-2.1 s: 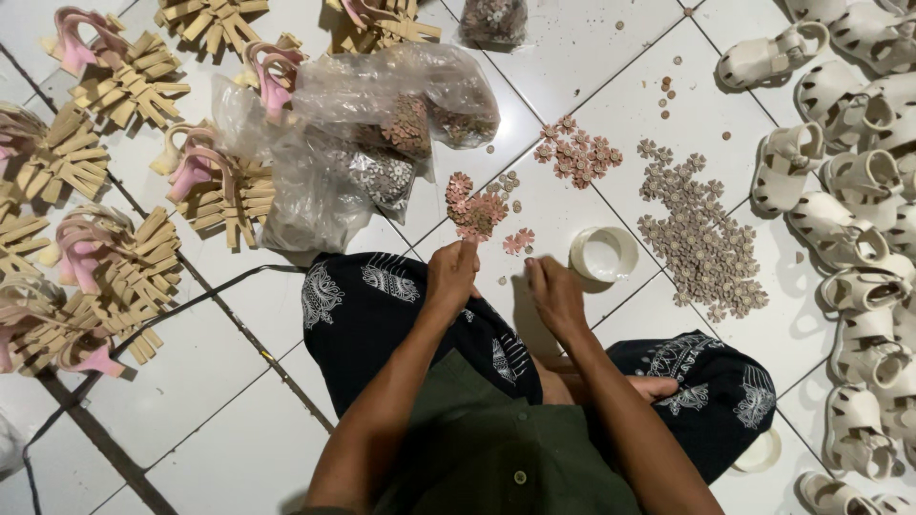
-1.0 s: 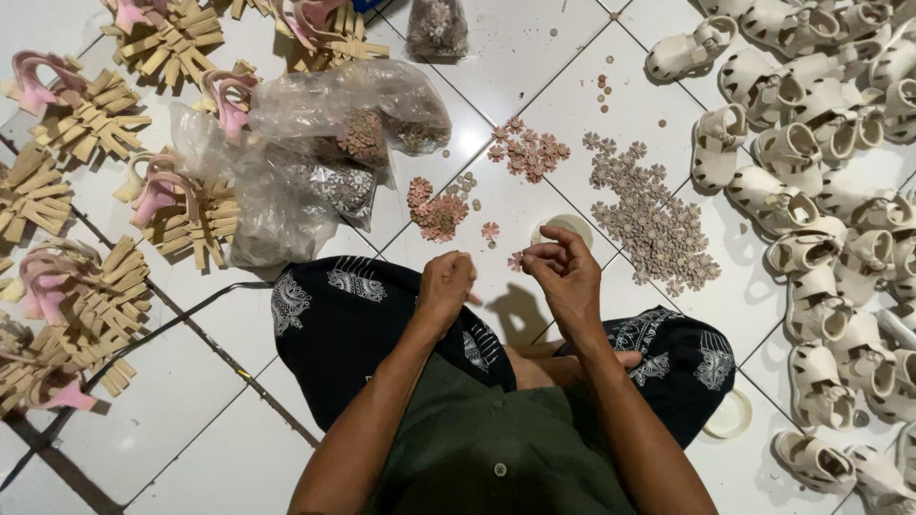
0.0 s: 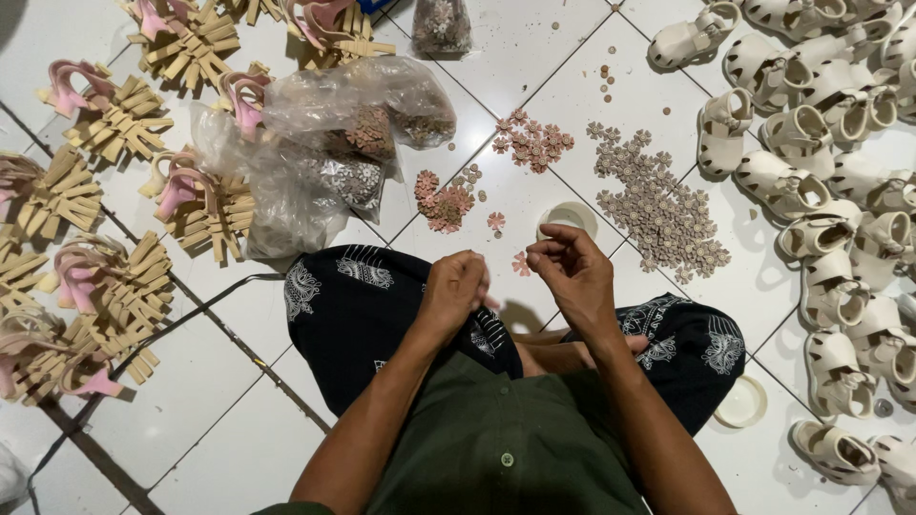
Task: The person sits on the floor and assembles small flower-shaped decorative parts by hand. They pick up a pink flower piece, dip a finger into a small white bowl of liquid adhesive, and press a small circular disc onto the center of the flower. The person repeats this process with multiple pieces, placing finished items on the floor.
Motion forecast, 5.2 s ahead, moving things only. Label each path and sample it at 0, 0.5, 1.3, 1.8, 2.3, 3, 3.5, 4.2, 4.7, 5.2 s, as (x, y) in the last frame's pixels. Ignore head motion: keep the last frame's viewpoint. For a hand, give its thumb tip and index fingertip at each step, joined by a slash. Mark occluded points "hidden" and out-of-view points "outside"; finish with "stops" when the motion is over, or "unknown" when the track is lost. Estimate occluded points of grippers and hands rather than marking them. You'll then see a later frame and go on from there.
pink flower piece: (522, 263) (521, 270) (508, 283) (506, 282) (504, 280) (524, 264) (498, 281) (478, 279) (479, 275) (498, 266)
left hand: (487, 256)/(489, 282) (526, 303)/(523, 283) (523, 313)/(517, 279) (528, 334)/(529, 296) (509, 307)/(516, 282) (512, 297)/(523, 262) (491, 280)/(495, 270) (471, 274)/(474, 272) (471, 271)/(478, 269) (488, 263)/(498, 261)
right hand: (533, 258)/(542, 230) (529, 267)/(537, 233) (535, 316)/(528, 305) (519, 310)/(516, 278) (538, 291)/(539, 306) (530, 271)/(546, 242) (569, 258)/(581, 235) (541, 264)/(563, 244) (560, 266)/(573, 254) (546, 281)/(545, 264)

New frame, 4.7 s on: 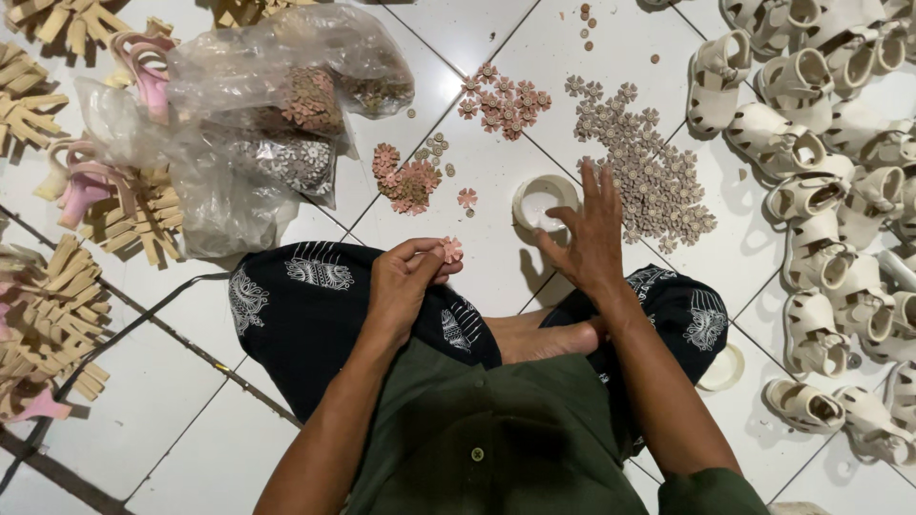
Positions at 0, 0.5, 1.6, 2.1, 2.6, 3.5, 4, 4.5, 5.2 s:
pink flower piece: (451, 250) (469, 241) (481, 244) (475, 249) (474, 248) (441, 249) (462, 249) (473, 249) (482, 253)
small round disc: hidden hidden hidden hidden hidden hidden (500, 230) (516, 252) (488, 256)
left hand: (441, 248)/(449, 244) (458, 240)/(470, 235) (469, 244)/(483, 237) (461, 248)/(473, 246) (463, 252)/(472, 246) (423, 249)/(439, 246) (444, 249)/(460, 248) (456, 249)/(470, 247) (470, 252)/(486, 246)
right hand: (537, 233)/(551, 218) (523, 258)/(520, 239) (491, 272)/(483, 249) (506, 275)/(498, 254) (485, 275)/(470, 249) (458, 175)/(467, 155) (513, 222)/(521, 201) (519, 255)/(526, 222) (502, 264)/(517, 232)

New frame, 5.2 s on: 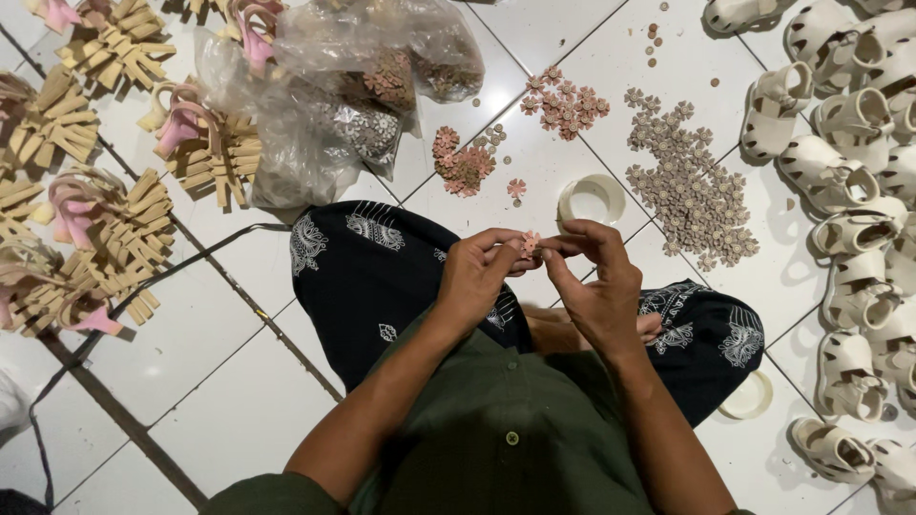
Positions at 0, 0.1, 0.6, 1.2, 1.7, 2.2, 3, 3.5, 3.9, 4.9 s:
pink flower piece: (530, 243) (531, 244) (538, 252) (541, 264) (528, 266) (530, 265) (542, 276) stops
small round disc: (537, 245) (537, 246) (537, 253) (541, 265) (527, 267) (530, 268) (533, 273) (535, 275) (537, 286) hidden
left hand: (518, 241)/(532, 239) (519, 243)/(533, 241) (521, 247)/(538, 246) (535, 259)/(542, 256) (510, 240)/(542, 260) (511, 247)/(539, 261) (528, 270)/(539, 266) (525, 274)/(536, 255) (524, 271)/(538, 253) (535, 276)/(538, 283)
right hand: (548, 255)/(568, 225) (546, 254)/(569, 225) (570, 238)/(583, 213) (554, 256)/(567, 229) (550, 260)/(563, 230) (544, 267)/(563, 233) (559, 271)/(567, 241) (557, 271)/(567, 242) (550, 275)/(560, 243) (554, 276)/(569, 248)

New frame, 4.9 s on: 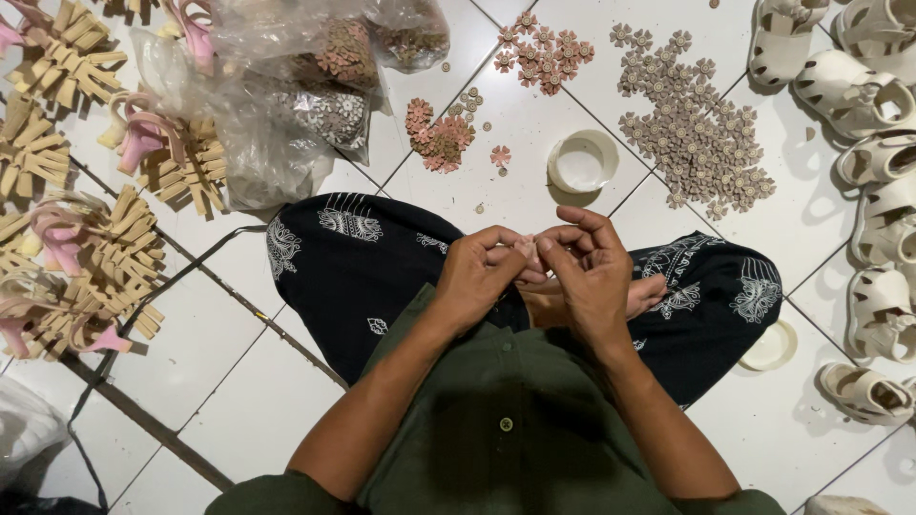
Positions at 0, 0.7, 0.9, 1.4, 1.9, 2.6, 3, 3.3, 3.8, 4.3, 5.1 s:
pink flower piece: (530, 252) (532, 252) (530, 256) (533, 221) (534, 76) (529, 95) stops
pink flower piece: (499, 156) (499, 156) (499, 156) (499, 156) (499, 156) (499, 156) (499, 156) (498, 155) (513, 180) (537, 206) (501, 226)
small round disc: hidden hidden hidden (534, 222) (532, 168) (529, 95) stops
left hand: (526, 246)/(532, 252) (528, 252)/(531, 253) (527, 255)/(528, 255) (525, 249)/(516, 221) (477, 246)/(476, 234) (478, 216)/(479, 220) (458, 209)/(459, 220) (468, 213)/(474, 218) (481, 215)/(484, 221) (494, 222)/(493, 225) (489, 223)/(495, 218)
right hand: (547, 243)/(561, 211) (547, 244)/(561, 210) (546, 246)/(558, 212) (550, 219)/(566, 182) (531, 81)/(536, 52) (574, 174)/(581, 151) (537, 211)/(540, 188) (508, 160)/(517, 134) (532, 185)/(544, 155) (552, 204)/(566, 170) (572, 189)/(593, 157)

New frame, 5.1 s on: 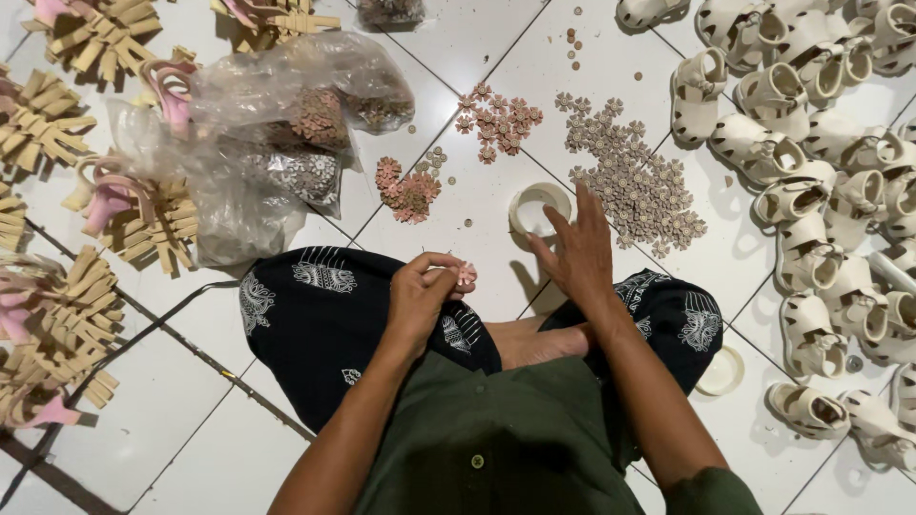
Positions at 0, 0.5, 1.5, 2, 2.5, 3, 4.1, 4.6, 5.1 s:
pink flower piece: (465, 273) (457, 269) (472, 260) (475, 262) (476, 263) (476, 266) (470, 260) (470, 262) (439, 269)
left hand: (454, 269)/(460, 265) (444, 266)/(456, 263) (464, 259)/(473, 250) (468, 261)/(480, 251) (470, 264)/(482, 256) (466, 266)/(478, 260) (464, 265)/(474, 257) (463, 268)/(476, 262) (435, 276)/(446, 268)
right hand: (529, 235)/(545, 206) (512, 241)/(533, 220) (493, 281)/(485, 257) (489, 284)/(477, 257) (490, 287)/(477, 259) (517, 288)/(517, 268) (491, 285)/(478, 262) (487, 292)/(472, 265) (471, 201)/(475, 171)

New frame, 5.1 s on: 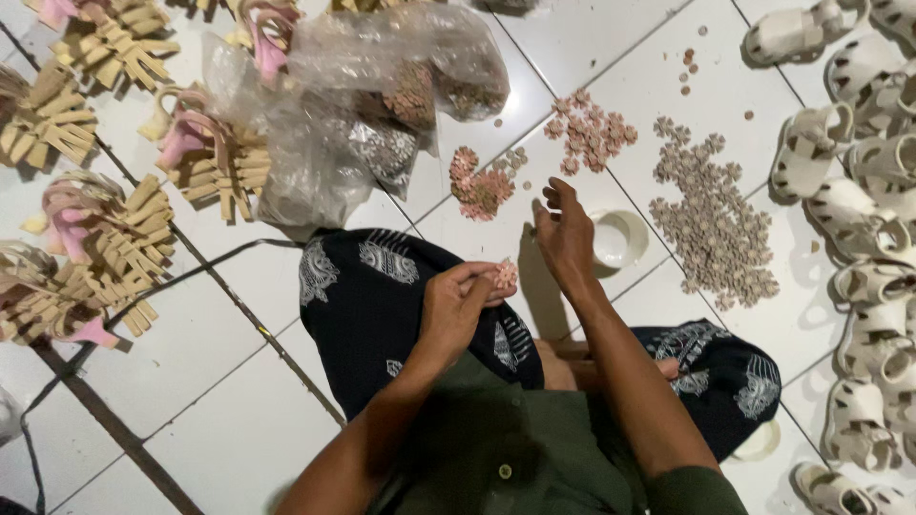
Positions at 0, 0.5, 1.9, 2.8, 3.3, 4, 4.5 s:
pink flower piece: (504, 275) (491, 268) (540, 275) (547, 279) (553, 287) (556, 305) (543, 308)
small round disc: (527, 185) hidden (581, 296) (558, 289) (557, 294) (564, 312) hidden
left hand: (490, 276)/(501, 269) (474, 267)/(485, 262) (525, 273)/(536, 267) (532, 280)/(544, 273) (537, 283)/(550, 280) (552, 302)/(555, 294) (535, 286)/(553, 296)
right hand: (539, 205)/(551, 176) (520, 198)/(528, 182) (589, 288)/(610, 268) (561, 292)/(587, 271) (591, 284)/(606, 262) (571, 299)/(590, 271) (560, 301)/(583, 270)

